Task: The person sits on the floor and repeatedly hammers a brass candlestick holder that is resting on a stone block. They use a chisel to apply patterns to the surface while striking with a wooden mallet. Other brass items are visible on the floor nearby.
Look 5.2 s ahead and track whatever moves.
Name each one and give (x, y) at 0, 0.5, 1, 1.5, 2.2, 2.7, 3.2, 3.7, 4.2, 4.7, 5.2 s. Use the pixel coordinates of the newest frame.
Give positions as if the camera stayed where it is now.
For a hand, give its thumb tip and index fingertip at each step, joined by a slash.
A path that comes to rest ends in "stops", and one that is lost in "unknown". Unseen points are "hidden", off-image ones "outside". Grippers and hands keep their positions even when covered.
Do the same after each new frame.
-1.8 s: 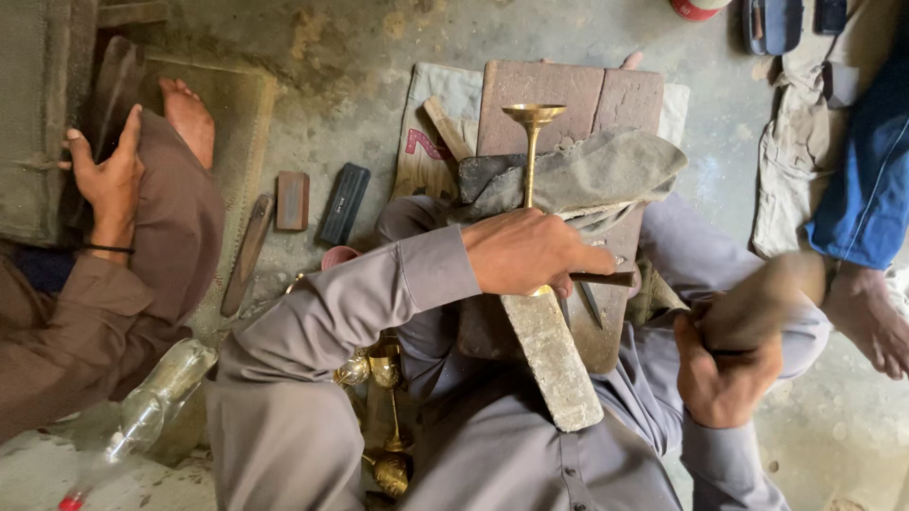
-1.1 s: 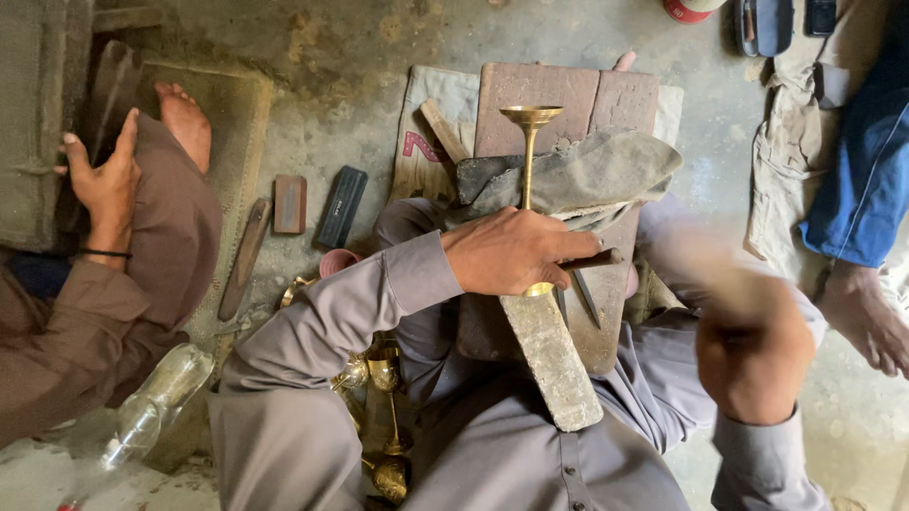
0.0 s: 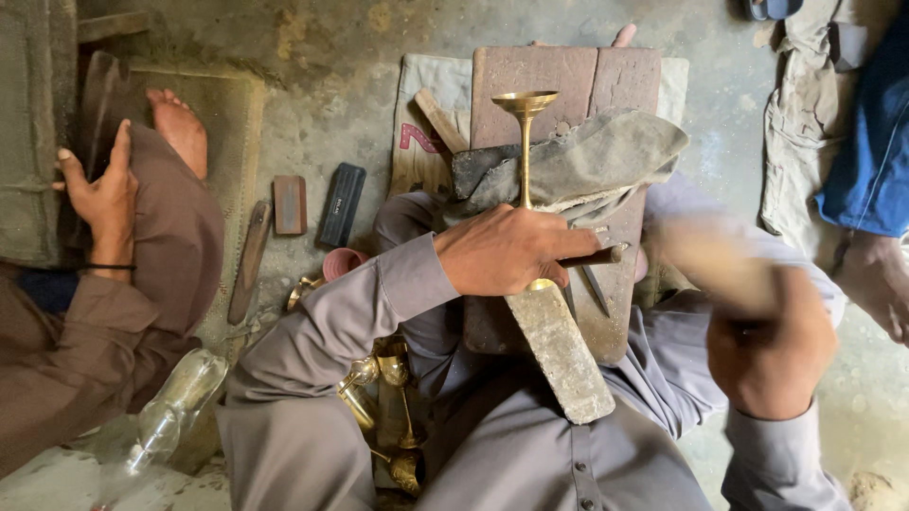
wooden mallet: (721, 273) (698, 291) (706, 292) (846, 244) (719, 254) (752, 230) (726, 171) (725, 157) (698, 218) (707, 209) (745, 204)
small chisel: (588, 257) (585, 276) (583, 272) (559, 251) (488, 211) (576, 205) (578, 198) (583, 199) (587, 207) (597, 211) (596, 210)
left hand: (569, 287)/(603, 243) (553, 272)/(584, 265) (561, 283)/(582, 262) (561, 276)/(557, 243) (517, 226)/(506, 207) (584, 227)/(570, 187) (585, 223)/(573, 183) (583, 231)/(571, 197) (583, 234)/(577, 199) (581, 237)/(589, 201) (583, 234)/(582, 203)
right hand: (737, 295)/(754, 278) (732, 318)/(735, 280) (746, 314)/(753, 287) (740, 277)/(760, 251) (745, 291)/(760, 240) (746, 293)/(787, 226) (757, 203)/(761, 142) (733, 236)/(751, 164) (740, 251)/(731, 197) (719, 272)/(729, 199) (711, 271)/(751, 226)

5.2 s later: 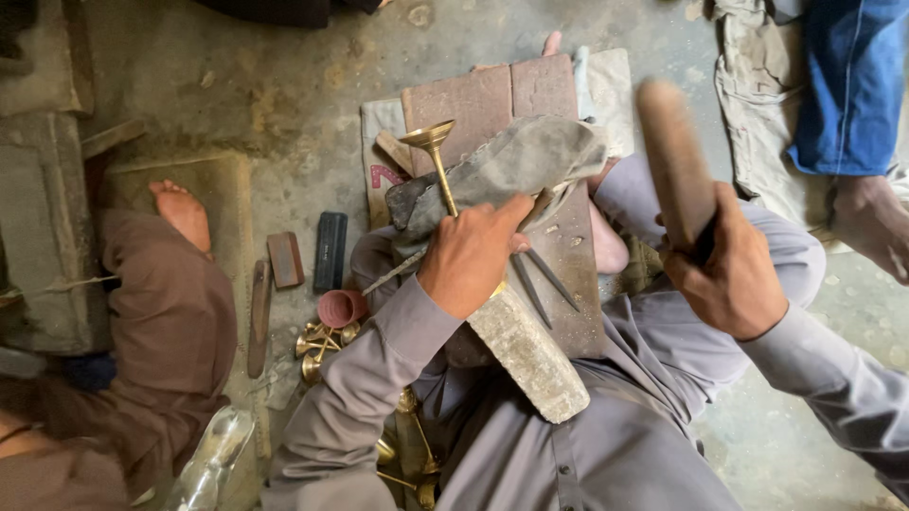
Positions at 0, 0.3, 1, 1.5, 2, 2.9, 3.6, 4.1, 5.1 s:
wooden mallet: (680, 177) (669, 209) (665, 227) (668, 232) (690, 198) (708, 205) (687, 256) (666, 235) (712, 213)
small chisel: (537, 212) (542, 214) (547, 219) (545, 223) (544, 226) (537, 241) (535, 243) (533, 241) (427, 226)
left hand: (530, 236)/(522, 207) (535, 239)/(528, 208) (538, 241)/(531, 221) (539, 248)/(534, 220) (540, 256)/(532, 222) (531, 265)/(527, 235) (523, 258)/(530, 235) (532, 261)/(532, 232) (448, 234)/(438, 226)
right hand: (664, 250)/(691, 198) (690, 238)/(681, 195) (694, 255)/(678, 208) (700, 254)/(685, 205) (675, 271)/(694, 207) (706, 259)/(711, 201) (722, 276)/(707, 228) (713, 273)/(693, 215) (735, 264)/(742, 218)

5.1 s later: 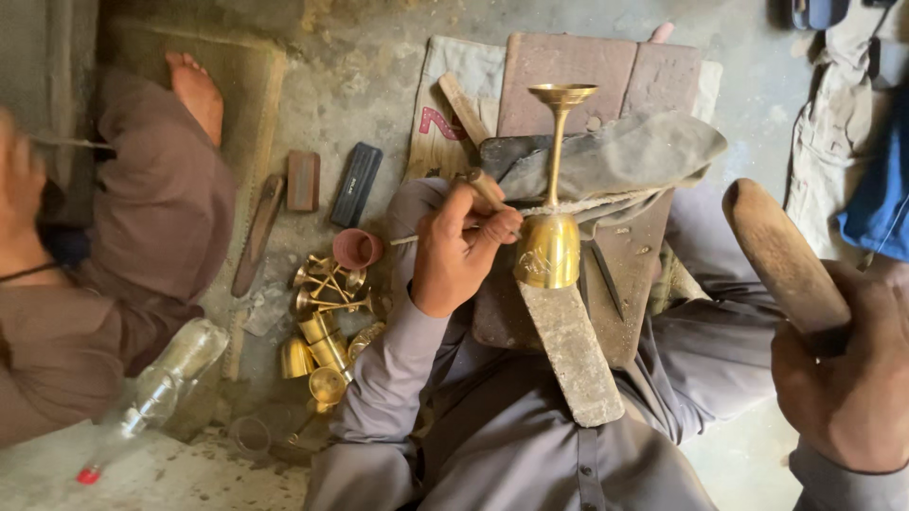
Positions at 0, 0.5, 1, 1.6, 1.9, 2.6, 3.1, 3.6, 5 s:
wooden mallet: (788, 267) (751, 192) (660, 156) (600, 154) (571, 149) (564, 179) (573, 191) (555, 206) (637, 237)
small chisel: (491, 199) (539, 204) (536, 210) (520, 214) (526, 216) (525, 231) (531, 233) hidden hidden
left hand: (514, 215)/(501, 202) (553, 228)/(541, 208) (549, 227)/(526, 209) (539, 223)/(532, 214) (545, 231)/(534, 228) (544, 236)/(534, 235) (547, 243)/(539, 239) (545, 248)/(540, 239) (555, 266)/(543, 248)
right hand: (795, 322)/(822, 280) (790, 249)/(796, 194) (757, 165)/(702, 112) (689, 133)/(696, 126) (663, 138)/(668, 117) (624, 150)/(650, 132) (661, 171)/(657, 142) (679, 200)/(658, 157) (758, 265)/(700, 177)

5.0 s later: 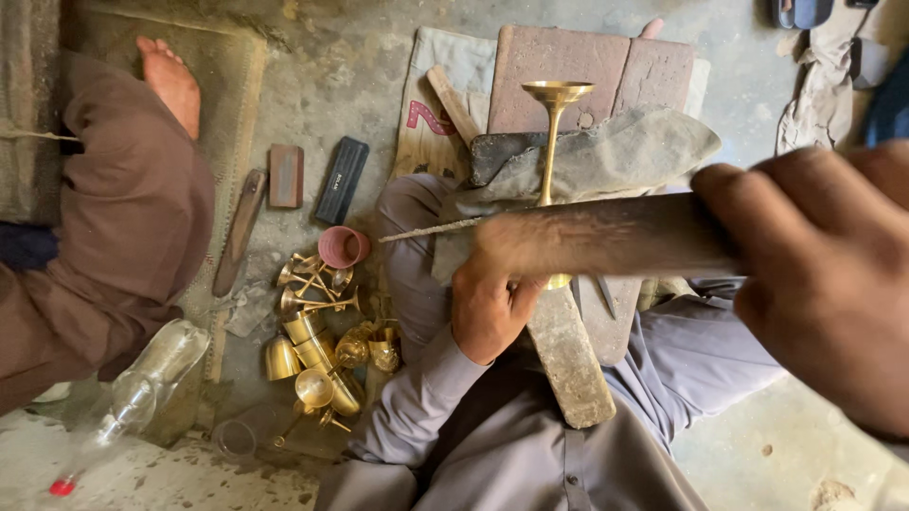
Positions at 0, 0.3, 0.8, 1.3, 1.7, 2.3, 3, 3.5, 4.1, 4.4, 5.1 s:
wooden mallet: (639, 236) (628, 230) (657, 241) (668, 282) (645, 344) hidden hidden (607, 313) (605, 320) (611, 352) (726, 342)
small chisel: hidden hidden hidden (531, 244) (463, 236) hidden hidden hidden (457, 278) (463, 274) (506, 247)
brass goblet-shaped candlestick holder: (547, 187) (547, 187) (547, 187) (547, 187) (547, 187) (573, 217) (577, 215) (592, 232) (590, 216) stops
long grey stone bar: (571, 358) (571, 358) (571, 358) (571, 358) (571, 358) (546, 375) (540, 373) (540, 388) stops
left hand: (550, 265)/(537, 247) (550, 264)/(536, 253) (548, 263)/(535, 248) (556, 260)/(547, 233) (483, 239)/(470, 210) (589, 265)/(544, 189) (578, 259)/(527, 193) (529, 277)/(495, 231) (479, 289)/(466, 265) (497, 291)/(468, 262) (540, 267)/(510, 234)
right hand: (755, 261)/(704, 177) (768, 267)/(726, 187) (784, 258)/(745, 188) (775, 321)/(761, 272) (637, 369)/(665, 340) (520, 413)/(560, 365) (506, 405)/(563, 345) (638, 327)/(634, 321) (622, 331)/(612, 329) (618, 341)/(607, 339) (704, 361)/(710, 337)

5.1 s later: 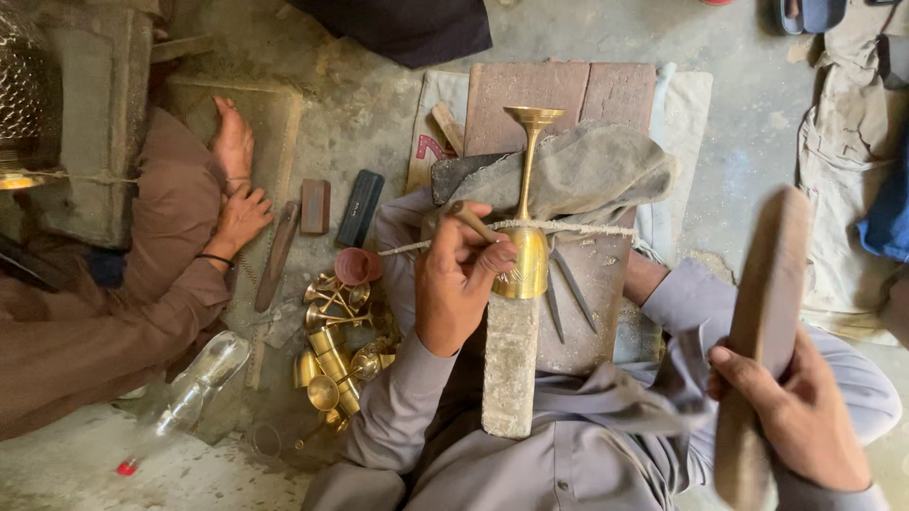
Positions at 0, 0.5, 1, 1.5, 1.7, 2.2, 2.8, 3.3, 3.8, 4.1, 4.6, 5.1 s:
wooden mallet: (760, 341) (638, 204) (617, 223) (640, 230) (715, 230) (754, 274) (712, 274) (735, 262) (633, 230) (649, 226) (691, 177) (710, 229)
small chisel: (479, 229) (490, 243) (504, 259) (542, 246) (559, 239) (572, 218) (594, 254) (590, 252) (528, 252) (525, 243) (520, 251) (568, 234)
left hand: (510, 245)/(487, 218) (522, 255)/(500, 237) (531, 265)/(512, 257) (545, 261)/(532, 245) (570, 262)/(558, 227) (579, 257)/(577, 210) (568, 271)/(600, 236) (565, 274)/(587, 238) (546, 268)/(520, 253) (546, 256)/(521, 248) (549, 259)/(524, 243) (577, 257)/(564, 216)
right hand: (728, 360)/(745, 336) (726, 229)/(719, 162) (689, 230)/(687, 163) (748, 276)/(735, 195) (773, 277)/(772, 231) (762, 332)/(787, 302) (727, 322)/(768, 291) (735, 314)/(758, 286) (724, 275)/(707, 204) (739, 278)/(735, 210) (729, 242)/(754, 178) (794, 278)/(790, 224)

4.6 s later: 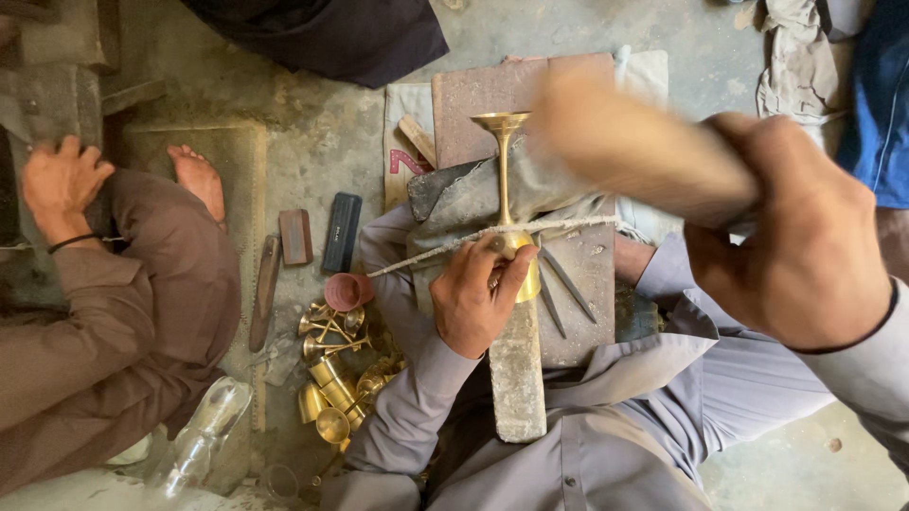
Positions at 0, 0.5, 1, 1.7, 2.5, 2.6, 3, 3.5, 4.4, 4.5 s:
wooden mallet: (653, 153) (681, 201) (729, 249) (653, 341) (707, 276) (777, 254) (755, 272) (688, 263) (737, 205) (724, 217)
small chisel: (501, 248) (546, 225) (601, 233) (613, 305) (595, 237) (596, 237) (598, 233) (593, 236) (481, 206) (477, 217)
left hand: (531, 253)/(504, 240) (558, 246)/(539, 208) (582, 254)/(585, 228) (587, 284)/(592, 286) (574, 268)/(578, 229) (574, 267)/(581, 228) (573, 261)/(591, 222) (568, 255)/(582, 226) (509, 225)/(490, 212) (503, 233)/(484, 217)
right hand: (699, 211)/(713, 146) (767, 238)/(756, 186) (698, 310)/(725, 270) (653, 365)/(682, 340) (734, 325)/(743, 285) (716, 310)/(761, 277) (739, 327)/(773, 292) (720, 309)/(725, 273) (765, 260)/(788, 222) (762, 264)/(778, 225)

